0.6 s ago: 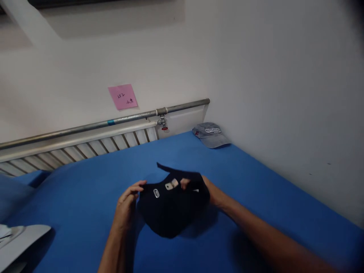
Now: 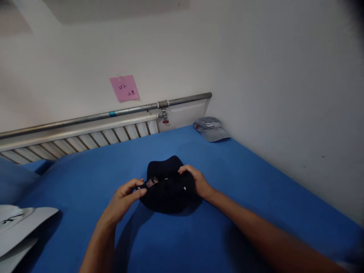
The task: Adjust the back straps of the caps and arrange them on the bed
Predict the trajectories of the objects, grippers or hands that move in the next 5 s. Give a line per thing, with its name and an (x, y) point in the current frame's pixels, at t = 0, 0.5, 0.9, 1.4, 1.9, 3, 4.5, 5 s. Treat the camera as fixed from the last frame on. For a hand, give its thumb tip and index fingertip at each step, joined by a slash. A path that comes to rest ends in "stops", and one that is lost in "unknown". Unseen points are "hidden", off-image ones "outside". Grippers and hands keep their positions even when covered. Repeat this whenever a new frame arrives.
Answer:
dark navy cap: (167, 186) (165, 238) outside outside outside hidden outside hidden
left hand: (147, 190)/(147, 190) (131, 251)/(133, 240) outside/(137, 270) outside outside outside outside outside
right hand: (182, 179)/(180, 175) (199, 215)/(186, 214) outside outside outside outside outside outside

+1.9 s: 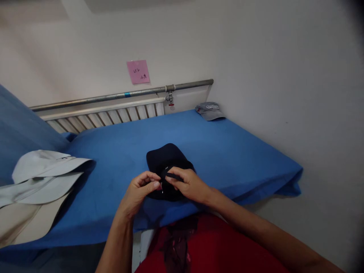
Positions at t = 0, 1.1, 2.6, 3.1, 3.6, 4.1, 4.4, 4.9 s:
left hand: (159, 181)/(159, 179) (166, 193)/(163, 189) (161, 187)/(161, 184) stops
right hand: (168, 180)/(166, 182) (175, 181)/(174, 182) (171, 187)/(171, 188) stops

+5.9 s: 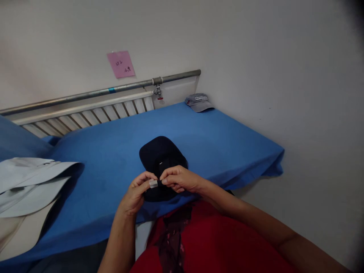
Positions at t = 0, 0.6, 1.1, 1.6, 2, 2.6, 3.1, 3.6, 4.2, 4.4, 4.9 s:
left hand: (155, 179)/(155, 180) (156, 179)/(156, 179) (156, 180)/(157, 178) (157, 182)/(156, 178) (157, 181)/(155, 178) (146, 176)/(150, 181) (161, 192)/(158, 192) (163, 189)/(159, 187) (162, 187)/(158, 185) (164, 187)/(158, 182) (165, 189)/(160, 183)
right hand: (163, 183)/(162, 182) (163, 182)/(162, 181) (163, 184)/(161, 180) (163, 186)/(162, 180) (166, 185)/(163, 178) (166, 184)/(163, 178) (169, 184)/(165, 183) (170, 181)/(165, 181) stops

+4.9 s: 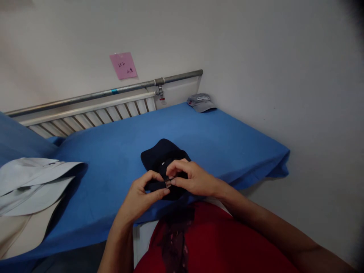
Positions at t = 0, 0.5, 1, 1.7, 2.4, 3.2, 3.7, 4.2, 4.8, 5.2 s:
dark navy cap: (164, 165) (164, 165) (164, 167) (169, 168) stops
left hand: (167, 189)/(163, 183) (164, 185)/(161, 191) (166, 186)/(164, 191) (166, 184)/(166, 181) (169, 182)/(177, 172) (172, 174)/(171, 164) (174, 173)/(172, 164) (175, 171)/(173, 163) stops
right hand: (172, 180)/(168, 178) (166, 192)/(167, 185) (167, 189)/(171, 187) (176, 175)/(181, 175) (176, 174)/(173, 175) (181, 173)/(179, 174) (183, 172)/(181, 174) (183, 172)/(181, 175) (183, 172)/(179, 175) (185, 170)/(182, 172)

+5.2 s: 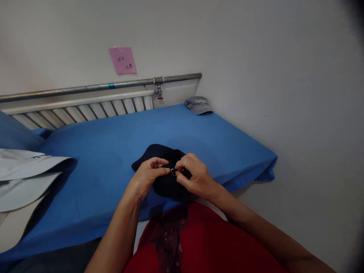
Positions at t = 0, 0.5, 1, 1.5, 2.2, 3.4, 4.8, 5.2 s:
left hand: (171, 170)/(168, 163) (172, 169)/(168, 162) (173, 169)/(169, 163) (172, 170)/(168, 163) (170, 171)/(166, 164) (169, 173)/(163, 170) (164, 172)/(157, 170) (170, 184)/(170, 174)
right hand: (180, 170)/(177, 172) (179, 172)/(175, 176) (178, 172)/(172, 174) (176, 169)/(173, 168) (176, 169)/(172, 163) (172, 173)/(171, 171) (180, 174)/(173, 174) (177, 175)/(175, 175)

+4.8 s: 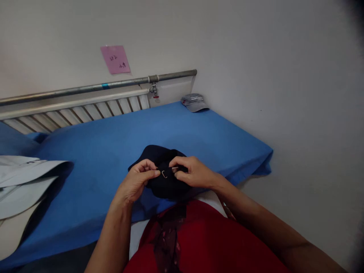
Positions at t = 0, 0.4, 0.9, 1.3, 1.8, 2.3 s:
left hand: (160, 172)/(154, 170) (167, 183)/(166, 173) (166, 179)/(169, 181) (174, 184)/(171, 187) (174, 187)/(167, 192) (170, 194)/(160, 201)
right hand: (177, 172)/(170, 173) (174, 174)/(172, 174) (176, 178)/(175, 178) (173, 179)/(174, 180) (176, 177)/(172, 176) (183, 184)/(175, 188)

